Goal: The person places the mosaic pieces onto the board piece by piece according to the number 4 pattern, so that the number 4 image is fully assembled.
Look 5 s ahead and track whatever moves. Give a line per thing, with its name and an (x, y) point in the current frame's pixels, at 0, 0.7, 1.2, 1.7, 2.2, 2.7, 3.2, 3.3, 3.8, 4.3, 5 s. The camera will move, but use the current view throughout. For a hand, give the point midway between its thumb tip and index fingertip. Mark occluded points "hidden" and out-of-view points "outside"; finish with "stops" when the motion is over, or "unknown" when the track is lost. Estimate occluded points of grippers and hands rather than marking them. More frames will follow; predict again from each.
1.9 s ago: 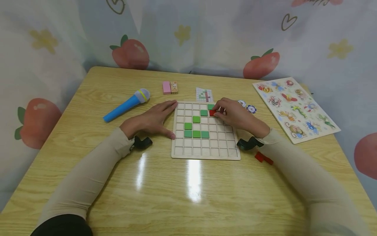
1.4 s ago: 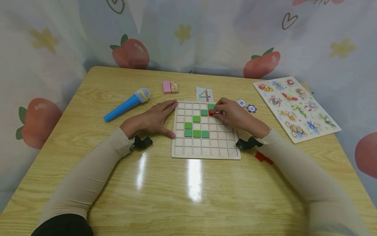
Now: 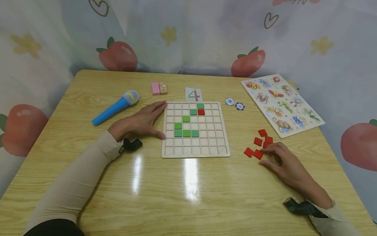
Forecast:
red square mosaic tile: (258, 154) (258, 151) (241, 134) (215, 122) (203, 118) stops
right hand: (263, 158) (263, 154) (245, 136) (219, 123) (207, 118) (204, 120) (212, 118) (220, 120) (254, 147) (249, 154) (253, 153)

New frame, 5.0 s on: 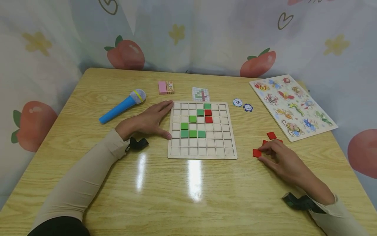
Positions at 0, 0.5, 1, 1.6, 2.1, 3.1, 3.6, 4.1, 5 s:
red square mosaic tile: (257, 153) (255, 148) (238, 133) (215, 126) (209, 126) stops
right hand: (262, 156) (260, 150) (242, 136) (217, 128) (213, 131) (282, 137) (277, 135) (272, 135) (269, 133)

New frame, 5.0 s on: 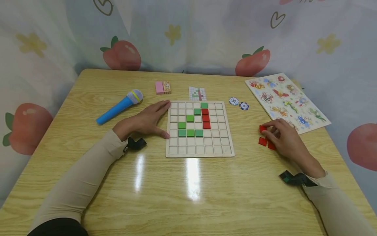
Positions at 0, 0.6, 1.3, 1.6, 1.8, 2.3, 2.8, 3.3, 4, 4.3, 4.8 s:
red square mosaic tile: (263, 128) (226, 131) (207, 132) stops
red square mosaic tile: (263, 141) (263, 141) (263, 141) (263, 141) (263, 141) (263, 141) (263, 141) (262, 141) (256, 139) (242, 137) (214, 139)
right hand: (265, 130) (229, 134) (209, 135) (209, 137) (208, 138) (220, 134) (263, 138) (266, 144) (260, 140) (246, 140) (219, 145)

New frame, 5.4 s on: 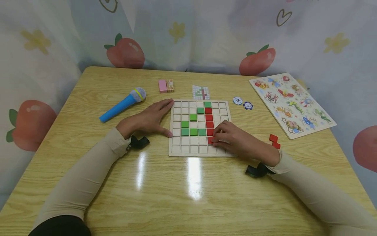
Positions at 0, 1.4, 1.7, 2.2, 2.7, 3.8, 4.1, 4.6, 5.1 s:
red square mosaic tile: (276, 146) (276, 148) (276, 148) (269, 145) (227, 148) (212, 149) stops
right hand: (215, 147) (281, 150) (281, 151) (273, 149) (232, 152) (218, 157) (243, 146) (276, 136) (275, 139)

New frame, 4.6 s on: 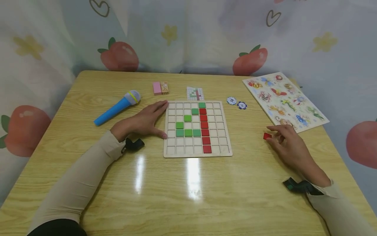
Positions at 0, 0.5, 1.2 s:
red square mosaic tile: (267, 136) (267, 135) (241, 130)
right hand: (270, 134) (270, 137) (245, 134)

